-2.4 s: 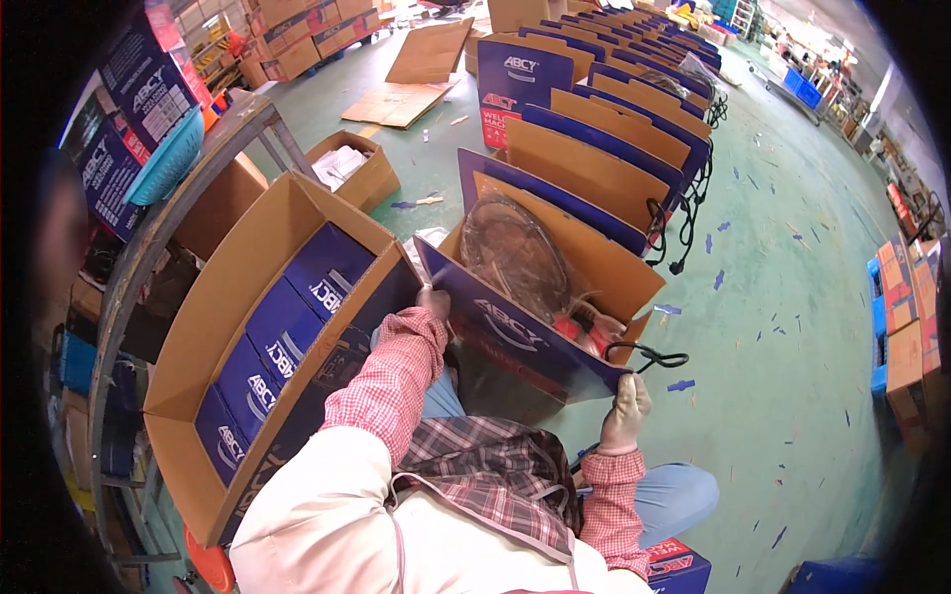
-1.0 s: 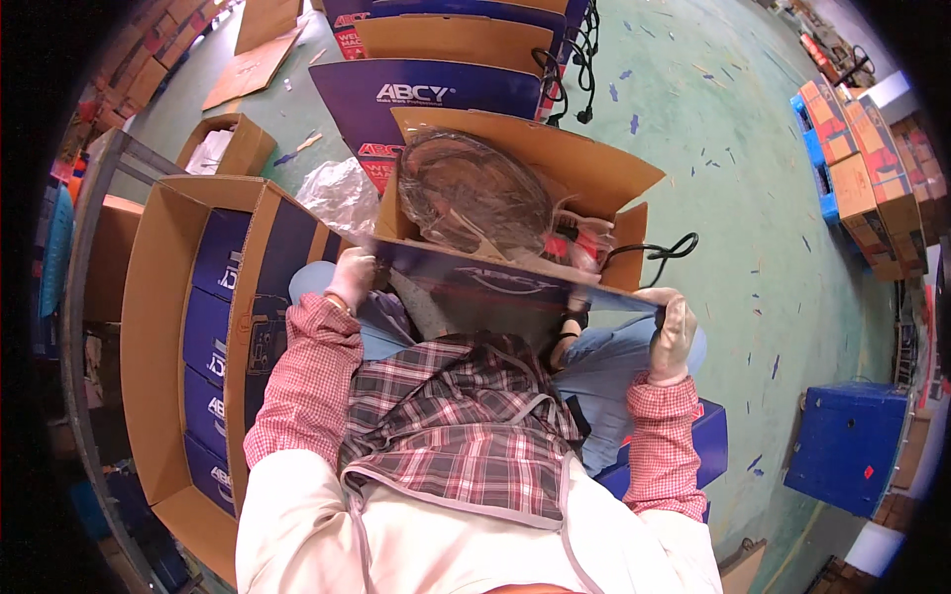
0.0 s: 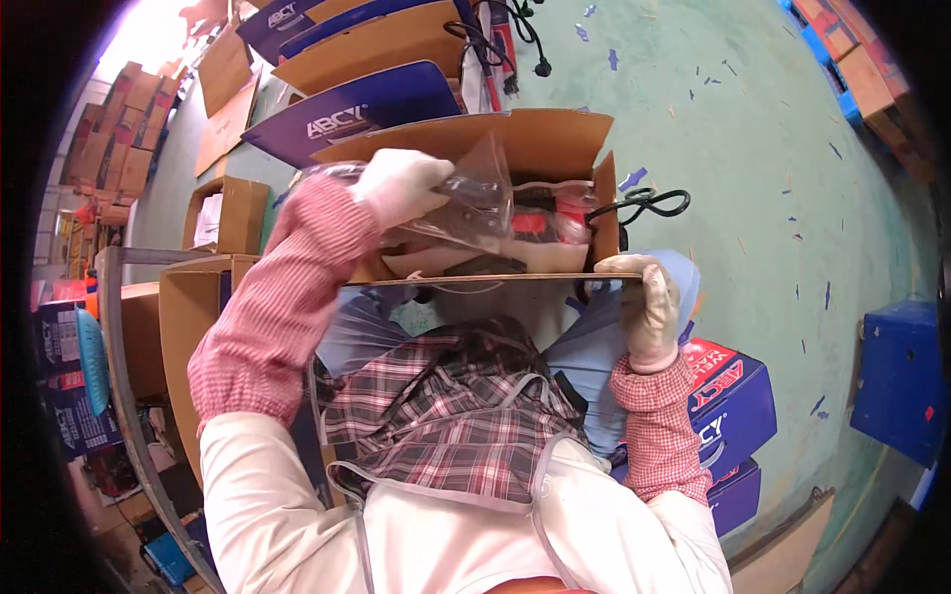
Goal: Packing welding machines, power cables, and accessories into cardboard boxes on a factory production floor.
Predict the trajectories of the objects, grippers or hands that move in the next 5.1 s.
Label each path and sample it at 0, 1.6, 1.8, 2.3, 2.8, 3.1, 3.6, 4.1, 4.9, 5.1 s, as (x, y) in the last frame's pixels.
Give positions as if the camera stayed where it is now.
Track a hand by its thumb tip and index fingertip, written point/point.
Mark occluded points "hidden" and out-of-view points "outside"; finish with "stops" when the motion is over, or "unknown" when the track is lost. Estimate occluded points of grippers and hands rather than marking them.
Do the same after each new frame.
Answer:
blue ABCY cardboard box: (483, 223) (427, 224) stops
clear bag of welding cables: (446, 200) (327, 270) (333, 269) (332, 264) (355, 265) (357, 267) (354, 269) stops
red and black welding machine: (532, 223) (471, 235) (476, 234) (498, 228) (485, 221) (456, 224) (452, 228) (462, 222) stops
left hand: (432, 197)/(433, 180) (281, 230)/(290, 234) (286, 232)/(297, 229) (289, 243)/(290, 224) (306, 226)/(307, 214) (303, 216)/(314, 216) stops
right hand: (653, 265)/(610, 268) (491, 242)/(499, 235) (492, 257)/(495, 251) (520, 200)/(526, 198) (504, 196)/(503, 186) (450, 221)/(461, 212) (436, 222)/(454, 212) (440, 252)/(432, 227) (412, 239)/(421, 233) (450, 244)/(464, 240)

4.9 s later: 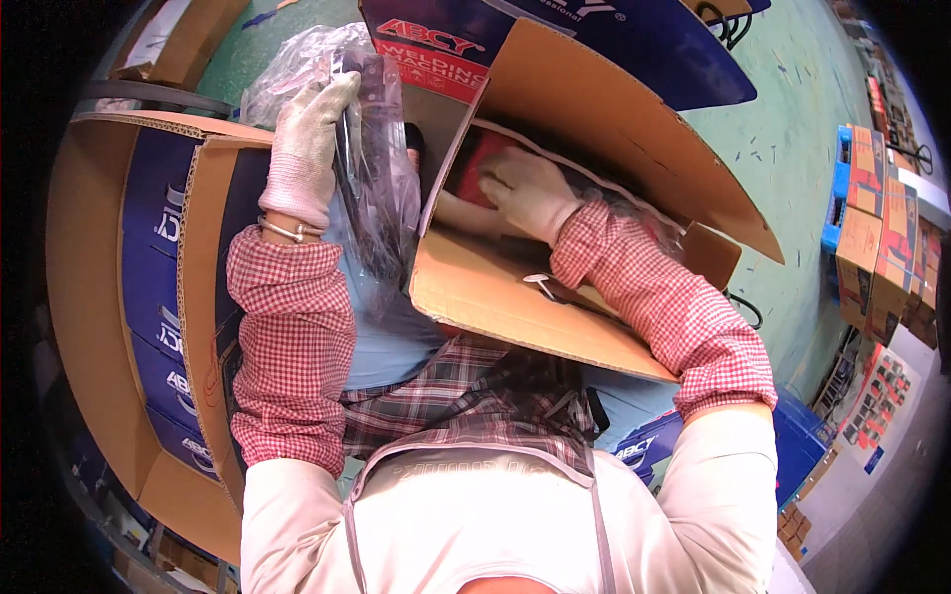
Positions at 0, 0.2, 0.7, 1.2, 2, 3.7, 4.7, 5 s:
clear bag of welding cables: (376, 186) (370, 183) (372, 169) (378, 169) (378, 175) (826, 436) (629, 424) hidden
red and black welding machine: (542, 186) (541, 190) (555, 200) (555, 200) (542, 197) hidden (637, 271) (637, 271)
white foam padding sheet: (483, 220) (483, 220) (527, 230) (508, 251) (513, 231) stops
right hand: (486, 183)/(491, 173) (533, 216)/(540, 212) (560, 260)/(561, 254) (539, 253)/(528, 243) (495, 215)/(479, 182) (796, 434)/(822, 380) (820, 362)/(818, 342) (764, 303)/(754, 284)

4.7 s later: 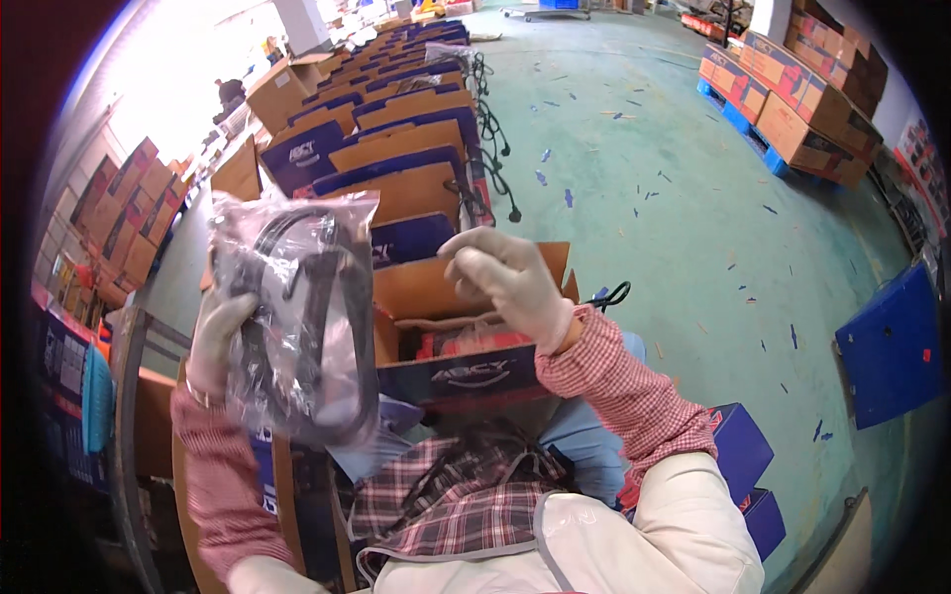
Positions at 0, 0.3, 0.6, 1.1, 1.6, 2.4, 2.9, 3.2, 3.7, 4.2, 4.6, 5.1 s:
blue ABCY cardboard box: (468, 342) (468, 342) (470, 344) (484, 342) (479, 372) stops
clear bag of welding cables: (300, 319) (225, 255) (303, 265) (490, 299) (476, 306) (477, 347) (493, 356) (487, 353) stops
left hand: (244, 298)/(262, 262) (218, 254)/(219, 205) (248, 263)/(261, 223) (435, 306)/(469, 271) (434, 315)/(460, 287) (449, 353)/(471, 336) (471, 335)/(478, 320) (454, 373)/(460, 358) (461, 368)/(461, 362) (452, 360)/(455, 344) (460, 359)/(457, 353) (462, 355)/(460, 348)
right hand: (461, 260)/(443, 260) (518, 277)/(508, 277) (512, 391)/(512, 386) (522, 421)/(515, 405) (509, 384)/(513, 378) (522, 374)/(535, 349) (530, 377)/(539, 362) (527, 350)/(536, 332) (524, 338)/(533, 321) (519, 351)/(527, 337) (510, 344)/(522, 342) (502, 344)/(507, 342)

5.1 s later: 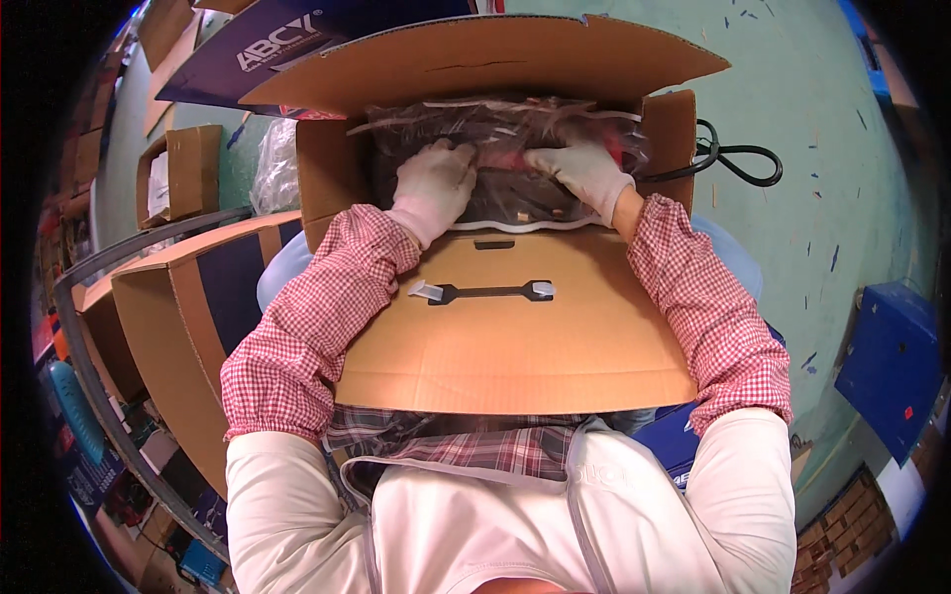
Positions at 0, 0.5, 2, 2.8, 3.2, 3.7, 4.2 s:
clear bag of welding cables: (502, 160) (446, 154) (508, 162) (500, 169) (501, 166) (519, 162) (521, 161)
left hand: (470, 169)/(467, 155) (447, 186)/(441, 154) (459, 210)/(462, 179) (466, 231)/(458, 226) (464, 198)/(470, 181) (499, 157)/(494, 144) (510, 144)/(505, 130)
right hand: (534, 155)/(541, 149) (506, 185)/(489, 156) (568, 200)/(563, 168) (522, 197)/(502, 180) (528, 194)/(507, 182) (540, 149)/(548, 142) (533, 146)/(542, 144)

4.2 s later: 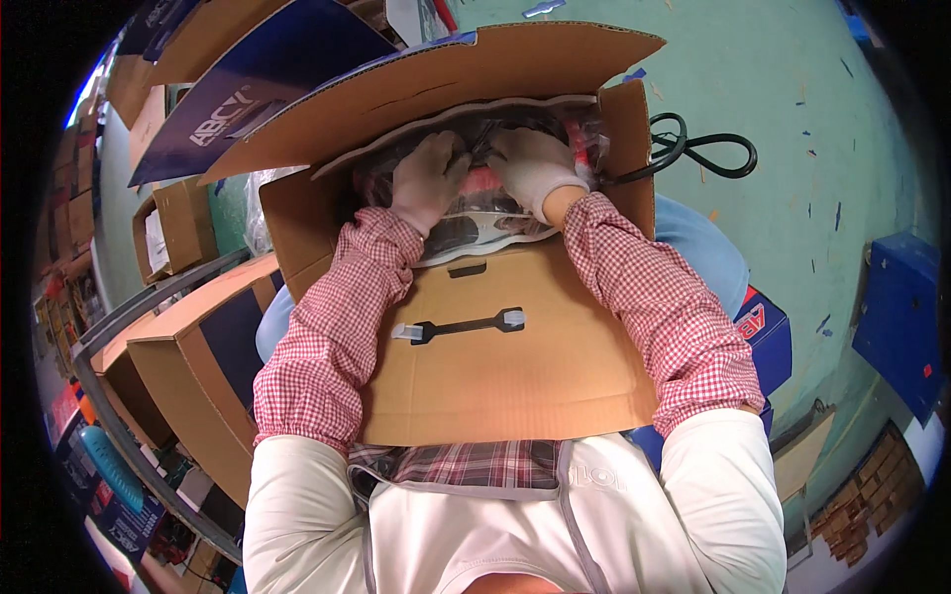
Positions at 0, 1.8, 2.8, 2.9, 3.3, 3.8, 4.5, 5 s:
clear bag of welding cables: (478, 178) (445, 179) stops
black power cord: (691, 148) (512, 298) (367, 262) (386, 260) (426, 261) (437, 208) (443, 210) (425, 213)
left hand: (468, 160)/(461, 146) (459, 269)/(476, 245) (359, 234)/(355, 206) (367, 214)/(366, 186) (362, 190)/(356, 158) (358, 170)/(351, 159) (346, 173)/(339, 168) (337, 168)/(323, 161)
right hand: (491, 158)/(503, 152) (558, 208)/(560, 206) (402, 254)/(414, 247) (398, 247)/(410, 233) (514, 244)/(484, 220) (502, 175)/(489, 153) (497, 179)/(476, 168) (478, 181)/(457, 165)

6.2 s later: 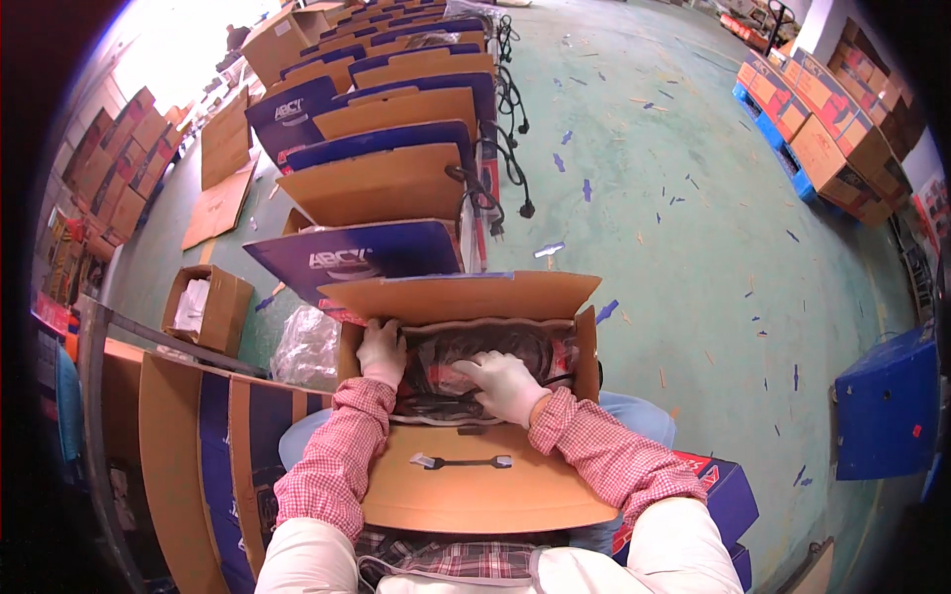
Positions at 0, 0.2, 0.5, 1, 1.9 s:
black power cord: (443, 401) (475, 382) (465, 385) (459, 388) (467, 396)
left hand: (401, 339)/(390, 320) (407, 328)/(390, 314) (396, 330)/(383, 314) (391, 332)/(387, 321) (398, 351)/(391, 345)
right hand: (482, 385)/(466, 364) (507, 373)/(497, 362) (502, 372)/(487, 361) (484, 386)/(464, 380) (494, 393)/(488, 382)

